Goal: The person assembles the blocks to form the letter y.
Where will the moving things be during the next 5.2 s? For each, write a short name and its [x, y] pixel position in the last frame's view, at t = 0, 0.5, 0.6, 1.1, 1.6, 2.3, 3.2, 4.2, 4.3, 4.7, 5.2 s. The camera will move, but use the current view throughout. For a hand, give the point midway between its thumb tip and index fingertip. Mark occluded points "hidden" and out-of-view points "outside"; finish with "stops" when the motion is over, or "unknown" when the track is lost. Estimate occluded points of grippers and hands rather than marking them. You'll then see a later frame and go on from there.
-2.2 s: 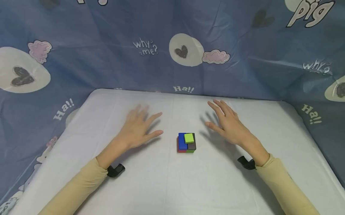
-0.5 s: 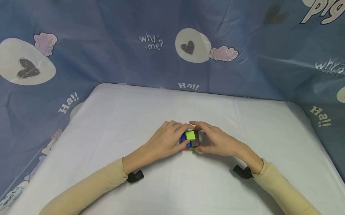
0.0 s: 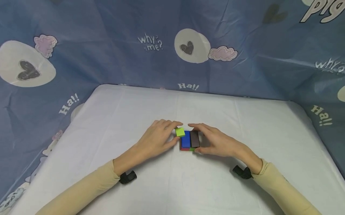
small lime green square block: [180, 132] [172, 135] [172, 135] [172, 138] hidden hidden hidden hidden [171, 138] stops
dark brown rectangular block: [195, 139] [195, 139] [195, 139] [195, 139] [195, 138] [205, 115] [212, 103] stops
blue rectangular block: [185, 139] [185, 139] [185, 139] [185, 139] [185, 139] [185, 140] [186, 140] [185, 127] [185, 124] [185, 120] [190, 120]
left hand: [177, 132] [171, 133] [171, 133] [171, 138] [182, 140] [183, 140] [184, 141] [182, 129] [182, 126] [182, 121] [188, 121]
right hand: [188, 139] [187, 139] [188, 139] [188, 138] [190, 138] [199, 116] [207, 103] [210, 100] [210, 101] [210, 103] [210, 105]

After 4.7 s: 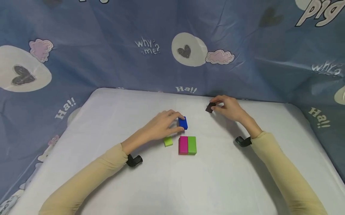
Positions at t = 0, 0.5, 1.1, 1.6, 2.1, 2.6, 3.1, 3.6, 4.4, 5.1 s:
blue rectangular block: [183, 123] [188, 123] [195, 121] [201, 119] [204, 116] stops
left hand: [180, 125] [186, 124] [194, 123] [197, 120] [198, 117] [200, 116] [193, 116] [192, 133] [190, 147] [172, 142]

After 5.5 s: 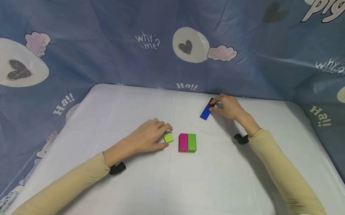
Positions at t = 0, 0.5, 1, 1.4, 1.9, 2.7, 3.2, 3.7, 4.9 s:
small lime green square block: [168, 138] [168, 138] [168, 138] [172, 134] [175, 130] [179, 125] [188, 124] [196, 123] [202, 122]
left hand: [166, 138] [165, 139] [164, 139] [168, 134] [172, 130] [176, 125] [185, 124] [193, 124] [198, 122]

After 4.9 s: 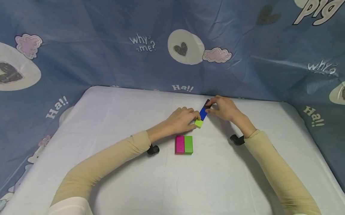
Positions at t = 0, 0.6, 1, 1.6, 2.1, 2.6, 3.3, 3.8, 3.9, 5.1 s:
left hand: [195, 123] [194, 122] [196, 123] [195, 121] [192, 120] [186, 119] [183, 127] [189, 147] [189, 146] [188, 143]
right hand: [203, 109] [203, 108] [203, 109] [203, 109] [202, 109] [198, 114] [197, 118] stops

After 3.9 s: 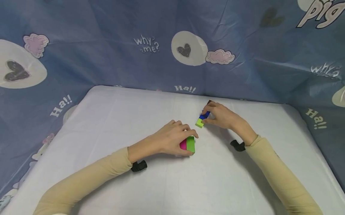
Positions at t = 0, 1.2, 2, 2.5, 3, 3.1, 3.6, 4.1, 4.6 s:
green rectangular block: [191, 144] [192, 141] [185, 126] [184, 121] [188, 117] [189, 116] [193, 116] stops
left hand: [191, 146] [191, 143] [184, 129] [183, 123] [186, 118] [187, 118] [191, 118] stops

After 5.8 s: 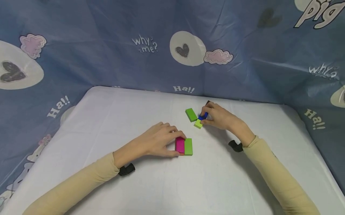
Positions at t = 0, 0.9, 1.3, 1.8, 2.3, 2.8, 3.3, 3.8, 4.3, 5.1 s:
magenta rectangular block: [180, 145] [176, 123] [173, 116] [178, 108] [183, 103] stops
left hand: [179, 147] [173, 126] [171, 119] [175, 110] [181, 104] [183, 103] [182, 104] [183, 104] [182, 115] [186, 148]

